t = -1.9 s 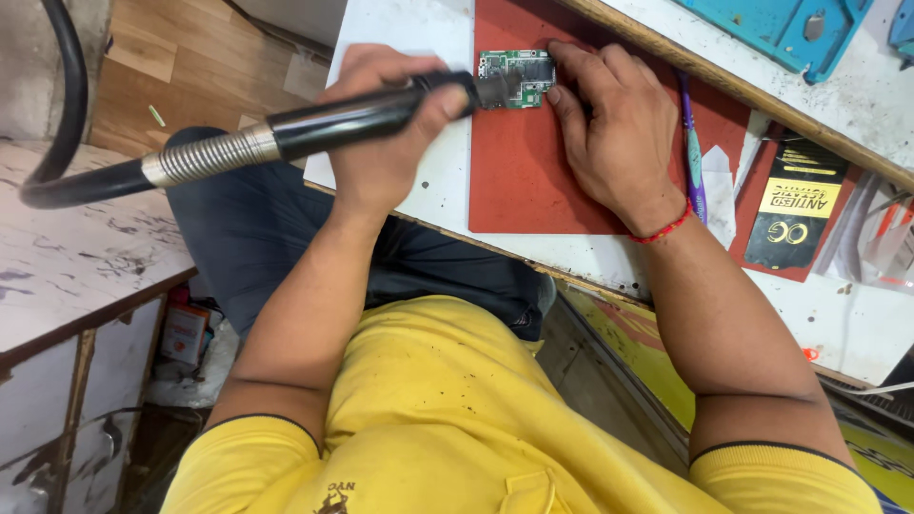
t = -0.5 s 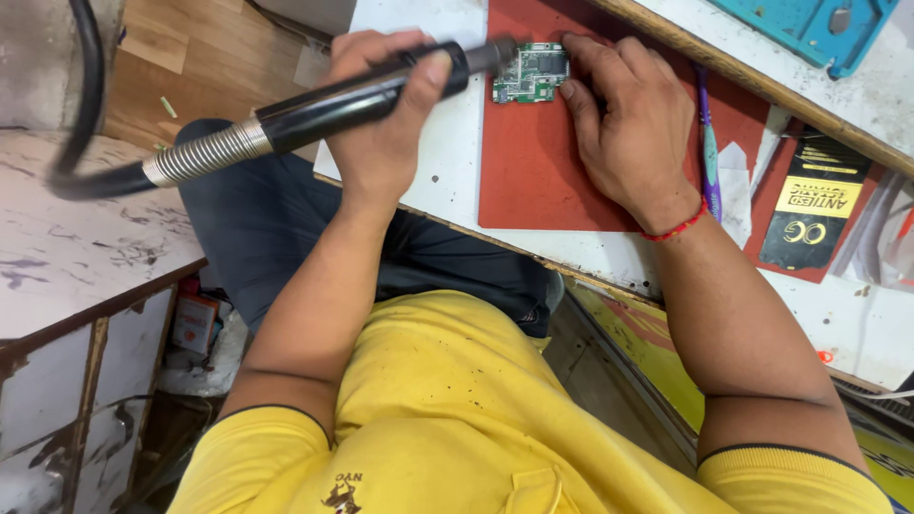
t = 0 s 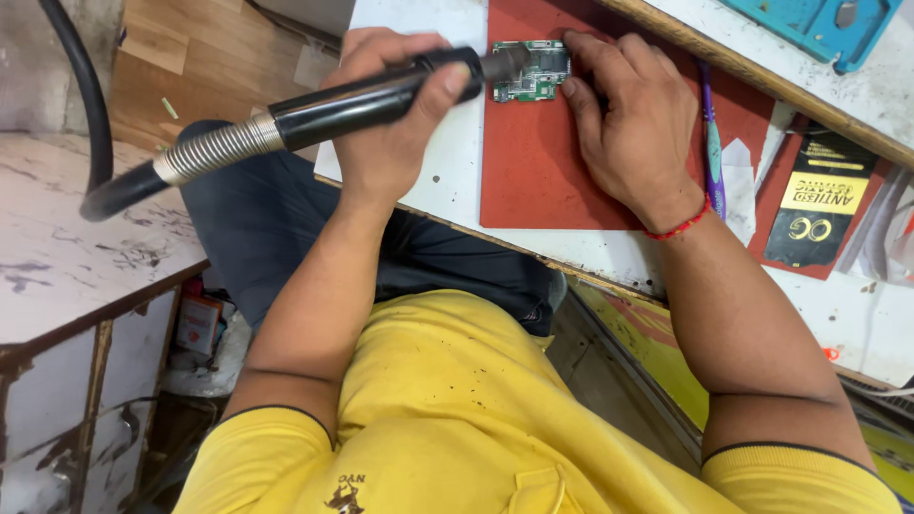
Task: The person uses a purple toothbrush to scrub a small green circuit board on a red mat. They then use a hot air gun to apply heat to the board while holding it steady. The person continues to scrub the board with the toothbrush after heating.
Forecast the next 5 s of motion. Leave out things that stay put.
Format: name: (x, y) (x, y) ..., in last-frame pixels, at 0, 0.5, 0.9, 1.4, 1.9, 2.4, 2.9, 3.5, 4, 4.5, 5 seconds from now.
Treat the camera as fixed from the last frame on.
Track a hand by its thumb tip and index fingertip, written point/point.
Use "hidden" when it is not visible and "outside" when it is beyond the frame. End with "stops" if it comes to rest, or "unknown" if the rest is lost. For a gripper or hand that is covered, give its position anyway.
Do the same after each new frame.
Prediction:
black hot air gun with hose: (357, 106) (366, 114) (350, 103) (361, 115) (357, 104) (357, 104) (368, 123) (369, 101) (365, 93) (368, 88) (385, 107)
left hand: (468, 89)/(444, 57) (465, 86)/(442, 55) (460, 84)/(439, 54) (464, 83)/(444, 54) (465, 79)/(448, 58) (462, 71)/(442, 59) (470, 83)/(452, 78) (469, 71)/(452, 48) (472, 69)/(453, 41) (479, 68)/(457, 39) (495, 79)/(466, 52)
right hand: (572, 84)/(571, 45) (575, 79)/(578, 38) (571, 85)/(575, 41) (579, 86)/(584, 43) (596, 84)/(574, 43) (591, 76)/(581, 36) (589, 85)/(579, 40) (588, 76)/(605, 70) (592, 83)/(596, 49) (592, 79)/(594, 33) (586, 75)/(590, 34)

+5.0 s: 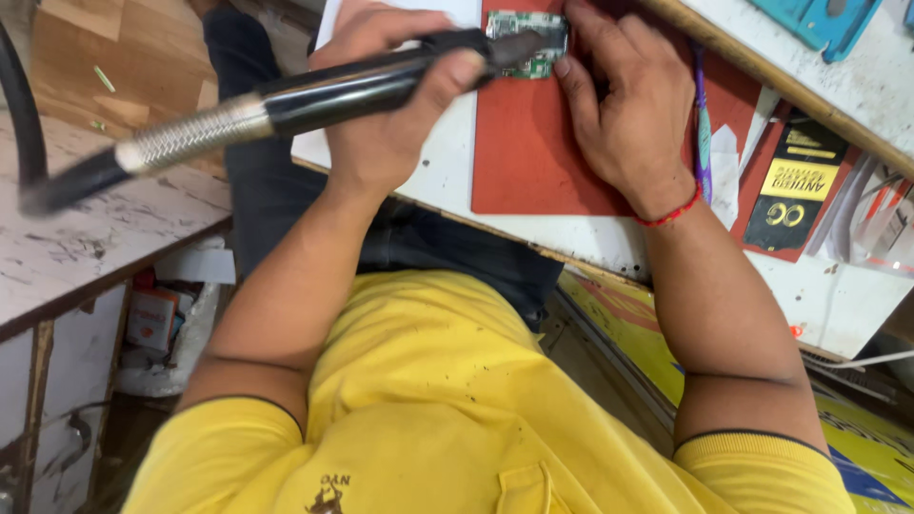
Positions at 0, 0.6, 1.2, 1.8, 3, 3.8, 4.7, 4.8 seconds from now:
black hot air gun with hose: (350, 89) (318, 85) (326, 80) (335, 89) (336, 80) (342, 79) (323, 108) (332, 124)
left hand: (472, 62)/(440, 30) (472, 88)/(437, 92) (445, 57)/(430, 58) (454, 58)/(430, 29) (455, 51)/(430, 20) (472, 60)/(445, 27) (451, 86)/(419, 49) (444, 83)/(415, 48)
right hand: (567, 62)/(573, 17) (578, 69)/(585, 61) (573, 58)/(590, 65) (568, 73)/(576, 26) (577, 62)/(586, 14) (573, 66)/(582, 20) (547, 87)/(575, 9) (550, 85)/(577, 11)

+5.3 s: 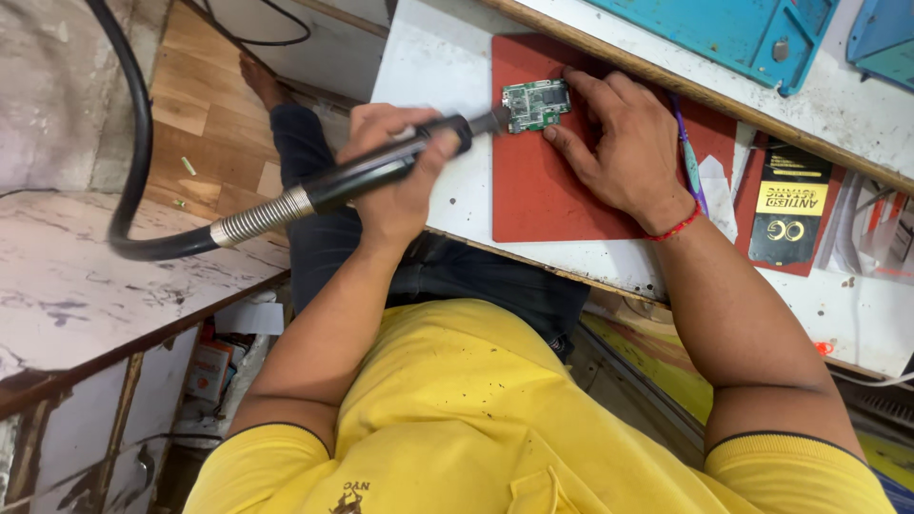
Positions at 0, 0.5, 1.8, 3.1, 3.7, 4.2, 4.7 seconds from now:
black hot air gun with hose: (364, 173) (369, 161) (423, 190) outside outside stops
purple toothbrush: (688, 157) (688, 157) (688, 157) (688, 157) (688, 157) (688, 157) (648, 165)
left hand: (457, 142)/(432, 119) (465, 140)/(438, 113) (501, 176)/(476, 132) outside (259, 276)/(255, 268) outside/(230, 503) outside
right hand: (549, 132)/(568, 74) (554, 130)/(565, 76) (512, 175)/(527, 107) (539, 158)/(555, 99) (642, 227)/(670, 191) (648, 237)/(668, 199) unknown

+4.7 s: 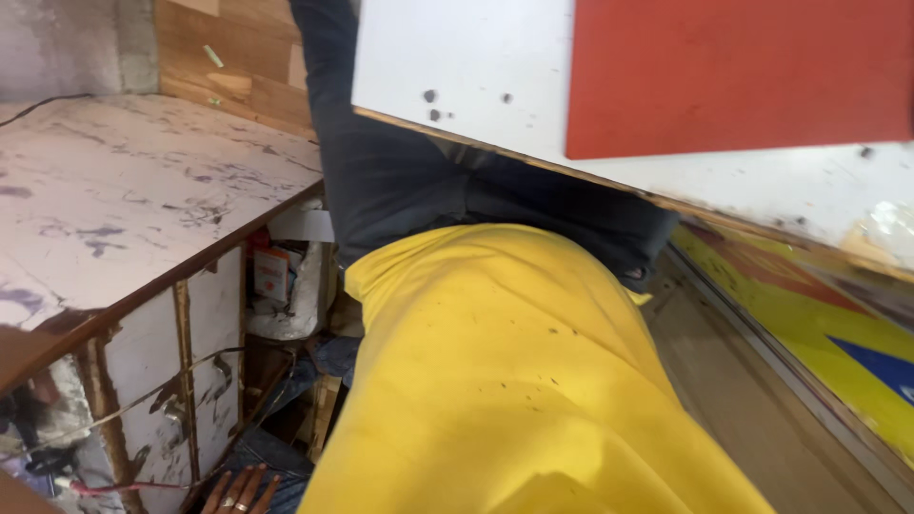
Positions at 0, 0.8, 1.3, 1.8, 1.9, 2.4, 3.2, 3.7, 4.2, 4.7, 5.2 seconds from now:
purple toothbrush: (798, 15) (671, 59) (591, 62) (573, 55) outside (583, 57) (611, 28) (616, 18) (584, 47) (587, 24) (598, 65)
left hand: (303, 471)/(309, 445) (559, 35)/outside (550, 43)/outside (545, 53)/outside (549, 54)/outside (554, 57)/outside (538, 65)/outside (541, 65)/outside (534, 33)/outside (537, 38)/outside (538, 62)/outside

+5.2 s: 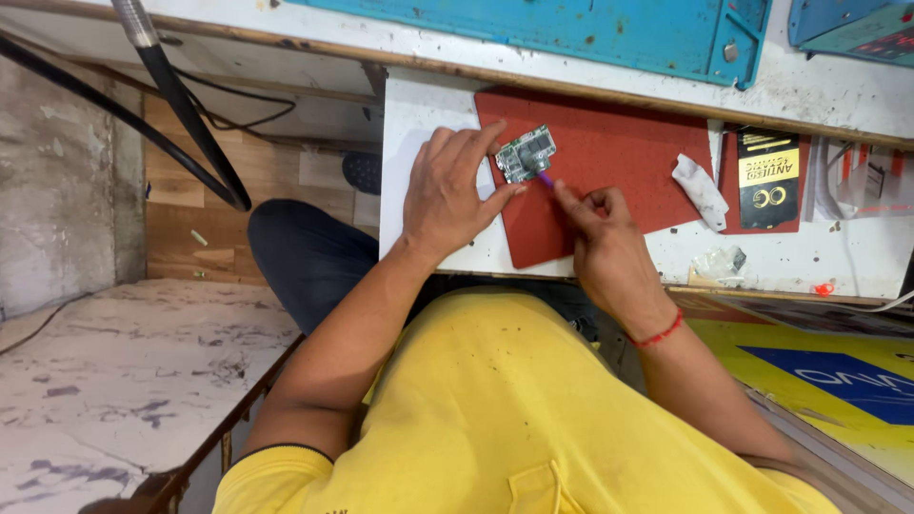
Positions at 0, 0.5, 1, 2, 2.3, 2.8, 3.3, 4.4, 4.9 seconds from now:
purple toothbrush: (554, 188) (549, 166) (568, 157) (550, 181) (542, 180) (565, 155) (539, 171) (543, 178) (553, 143)
right hand: (584, 229)/(555, 180) (578, 220)/(547, 171) (579, 205)/(553, 162) (587, 218)/(562, 173) (585, 216)/(554, 170) (585, 208)/(557, 164) (585, 209)/(550, 166) (592, 212)/(555, 166) (588, 191)/(549, 147)

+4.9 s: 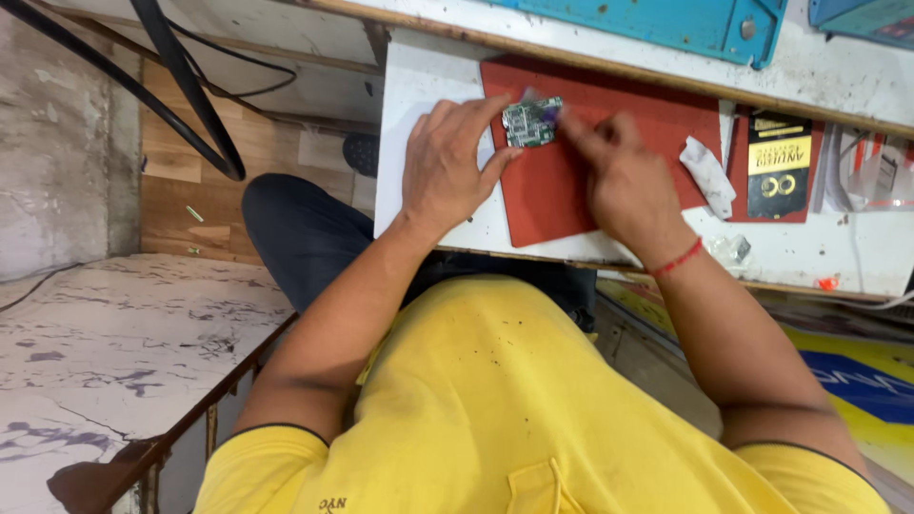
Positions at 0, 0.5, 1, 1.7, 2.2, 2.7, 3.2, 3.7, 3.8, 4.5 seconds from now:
purple toothbrush: (557, 119) (557, 121) (562, 125) (526, 142) (561, 130) (530, 152) (533, 152) (528, 156) (566, 118) (552, 125)
left hand: (515, 155)/(507, 96) (518, 157)/(509, 92) (520, 160)/(503, 100) (516, 156)/(502, 99) (517, 158)/(500, 103) stops
right hand: (591, 170)/(553, 123) (586, 181)/(553, 129) (586, 177)/(563, 124) (572, 182)/(540, 131) (590, 182)/(565, 131) (572, 190)/(542, 143) (575, 190)/(542, 144) (574, 182)/(546, 140) (578, 176)/(554, 133) (584, 185)/(547, 133)

